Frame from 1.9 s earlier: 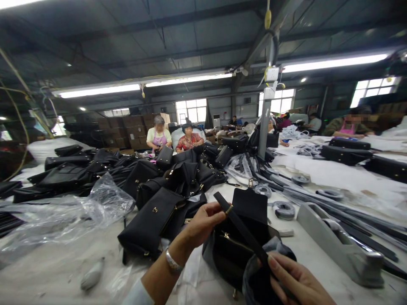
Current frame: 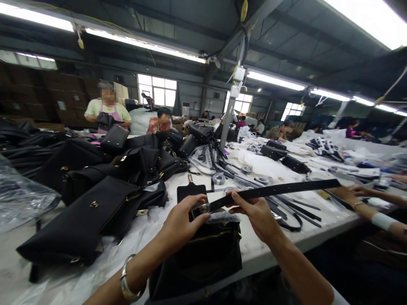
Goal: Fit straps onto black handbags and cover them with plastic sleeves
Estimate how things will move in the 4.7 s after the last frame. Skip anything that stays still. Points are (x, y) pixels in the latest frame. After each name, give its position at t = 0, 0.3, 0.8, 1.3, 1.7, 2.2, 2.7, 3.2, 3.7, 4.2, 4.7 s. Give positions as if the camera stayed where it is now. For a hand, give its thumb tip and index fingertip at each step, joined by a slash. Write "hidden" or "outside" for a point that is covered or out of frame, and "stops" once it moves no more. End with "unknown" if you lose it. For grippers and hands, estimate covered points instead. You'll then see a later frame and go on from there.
black handbag with gold zipper: (200, 256) (198, 259) (198, 263) (199, 263) (198, 264) (198, 262) (198, 261) (198, 261) (199, 260) (199, 262) (198, 265)
black leather strap: (264, 191) (242, 201) (237, 203) (230, 203) (234, 204) (233, 200) (231, 201) (231, 201) (232, 204) (234, 203) (264, 196)
left hand: (208, 213)/(207, 197) (207, 208)/(206, 201) (212, 211)/(207, 203) (209, 217)/(203, 213) (211, 217)/(205, 211) (208, 228)/(209, 207) (208, 220)/(203, 211) (206, 220)/(211, 219) (206, 218)/(204, 211) (208, 218)/(203, 215) (207, 219)/(203, 216)
right hand: (233, 193)/(228, 192) (225, 201)/(222, 198) (213, 209)/(210, 206) (219, 203)/(211, 206) (211, 212)/(208, 207) (212, 207)/(210, 211) (216, 208)/(212, 208) (213, 213)/(209, 211) (220, 208)/(216, 204) (216, 210)/(213, 207) (212, 215)/(208, 210)

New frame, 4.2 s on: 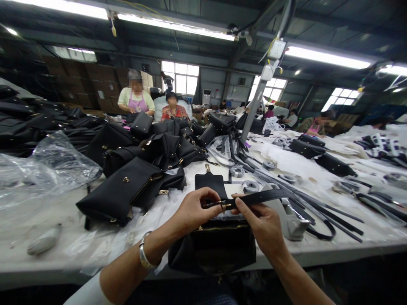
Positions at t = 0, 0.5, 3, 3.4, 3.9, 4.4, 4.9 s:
black leather strap: (258, 197) (297, 195) (270, 217) (259, 241) (213, 206) (182, 204) (203, 186)
left hand: (226, 207)/(221, 203) (226, 208)/(221, 205) (219, 208)/(218, 196) (227, 218)/(225, 204) (217, 208)/(219, 204) (129, 210)/(129, 207) (193, 202)/(199, 200)
right hand: (236, 201)/(232, 197) (232, 205)/(227, 199) (289, 192)/(307, 199) (234, 208)/(251, 227) (220, 213)/(217, 203) (221, 210)/(219, 202) (221, 197)/(220, 188)

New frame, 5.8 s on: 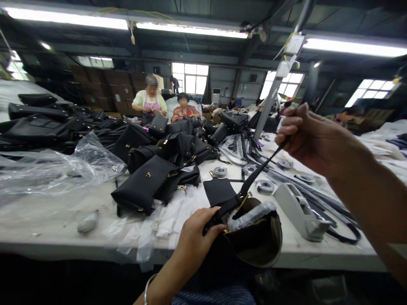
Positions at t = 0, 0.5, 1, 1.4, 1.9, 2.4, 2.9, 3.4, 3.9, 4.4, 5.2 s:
black handbag with gold zipper: (245, 233) (234, 233) (231, 237) (229, 238) (230, 239) (230, 237) (231, 232) (234, 230) (241, 238) (254, 230) (255, 229)
black leather strap: (261, 168) (274, 191) (226, 210) (219, 211) (212, 212) (212, 207) (201, 210) (215, 199) (222, 202) (235, 192) (240, 191)
clear plastic strap sleeve: (251, 216) (251, 216) (251, 216) (251, 216) (251, 216) (251, 216) (251, 216) (251, 216) (251, 216) (246, 183) (251, 173)
left hand: (222, 228)/(223, 213) (223, 204)/(222, 197) (220, 217)/(220, 204) (220, 217)/(219, 200) (222, 218)/(217, 205) (216, 211)/(214, 202) (177, 213)/(169, 204) (209, 202)/(210, 193) (218, 204)/(217, 202) (243, 198)/(239, 201) (245, 188)/(242, 198)
right hand: (290, 109)/(290, 113) (294, 138)/(288, 143) (227, 202)/(239, 216) (223, 207)/(237, 223) (217, 209)/(229, 222) (216, 210)/(220, 207) (226, 211)/(223, 209) (219, 203)/(212, 188) (241, 201)/(226, 209) (251, 180)/(244, 181) (264, 173)/(252, 170)

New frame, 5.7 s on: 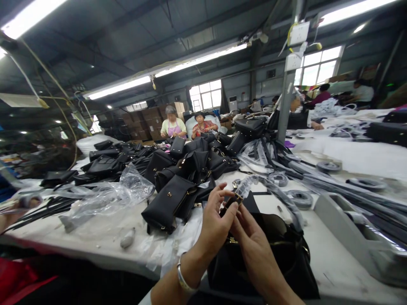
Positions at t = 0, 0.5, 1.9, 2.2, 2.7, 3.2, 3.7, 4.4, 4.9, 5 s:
black handbag with gold zipper: (267, 258) (275, 261) (289, 258) (285, 259) (285, 260) (287, 261) (285, 257) (275, 258) (265, 263) (266, 263)
black leather strap: (231, 204) (227, 241) (232, 239) (233, 237) (232, 234) (234, 240) (232, 238) (227, 255) (226, 241) (228, 245)
clear plastic strap sleeve: (264, 181) (271, 184) (272, 183) (269, 184) (268, 186) (272, 188) (266, 188) (251, 189) (257, 193) (263, 205)
left hand: (237, 204)/(235, 197) (256, 194)/(254, 207) (248, 201)/(246, 213) (245, 200)/(249, 215) (238, 209)/(238, 201) (233, 217)/(239, 214) (226, 213)/(230, 210) (222, 243)/(226, 247) (236, 222)/(240, 234) (236, 234)/(238, 243)
right hand: (233, 213)/(231, 195) (241, 217)/(227, 220) (237, 222)/(227, 227) (233, 226)/(228, 240) (233, 224)/(227, 236) (234, 229)/(229, 241) (235, 227)/(227, 232) (232, 249)/(227, 220) (301, 194)/(283, 194) (305, 181)/(286, 181)

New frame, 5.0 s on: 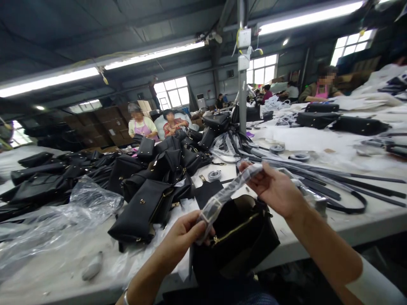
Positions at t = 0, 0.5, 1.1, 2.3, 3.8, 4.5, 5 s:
black handbag with gold zipper: (237, 237) (249, 224) (255, 205) (254, 197) (258, 197) (254, 197) (251, 199)
black leather strap: (203, 233) (233, 212) (244, 215) (253, 209) (264, 213) (281, 217) (279, 219)
clear plastic strap sleeve: (230, 188) (216, 184) (221, 183) (211, 176) (222, 189) (212, 189) (207, 192)
pale-handled metal prying tool: hidden hidden (261, 196) (261, 196) (261, 196) (255, 189) (338, 198)
left hand: (210, 221)/(213, 229) (235, 206)/(232, 197) (243, 205)/(239, 201) (248, 209)/(244, 207) (263, 213)/(253, 218) (263, 212)/(252, 217) (262, 214)/(256, 219)
right hand: (259, 161)/(246, 163) (230, 169)/(228, 172) (248, 229)/(248, 207) (258, 214)/(258, 213) (268, 213)/(269, 213) (254, 195)/(252, 193) (312, 192)/(298, 189)

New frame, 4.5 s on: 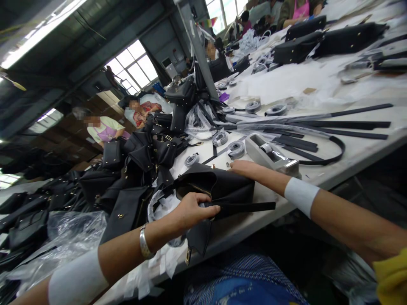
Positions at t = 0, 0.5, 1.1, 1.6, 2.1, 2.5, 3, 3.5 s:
black handbag with gold zipper: (213, 191) (209, 194) (205, 194) (202, 196) (202, 194) (204, 192) (204, 189) (206, 188)
black leather strap: (242, 207) (239, 210) (238, 214) (228, 212) (229, 213) (228, 209) (231, 202) (241, 197)
clear plastic strap sleeve: (156, 203) (154, 207) (153, 212) (152, 218) (154, 219) (154, 219) (157, 215) (155, 209)
pale-handled metal prying tool: (230, 165) (302, 170) (255, 228) (247, 227) (253, 224) (252, 215) (247, 209) (258, 211)
left hand: (221, 208)/(213, 214) (220, 210)/(217, 215) (218, 215)/(219, 216) (217, 216)/(221, 213) (216, 217)/(222, 215) (217, 215)/(221, 216) (217, 209)/(218, 213) (218, 200)/(218, 206)
right hand: (228, 173)/(227, 171) (268, 173)/(256, 170) (231, 229)/(226, 228) (225, 231)/(223, 229) (228, 226)/(226, 227) (227, 219)/(224, 223) (225, 212)/(222, 217) (235, 210)/(234, 212)

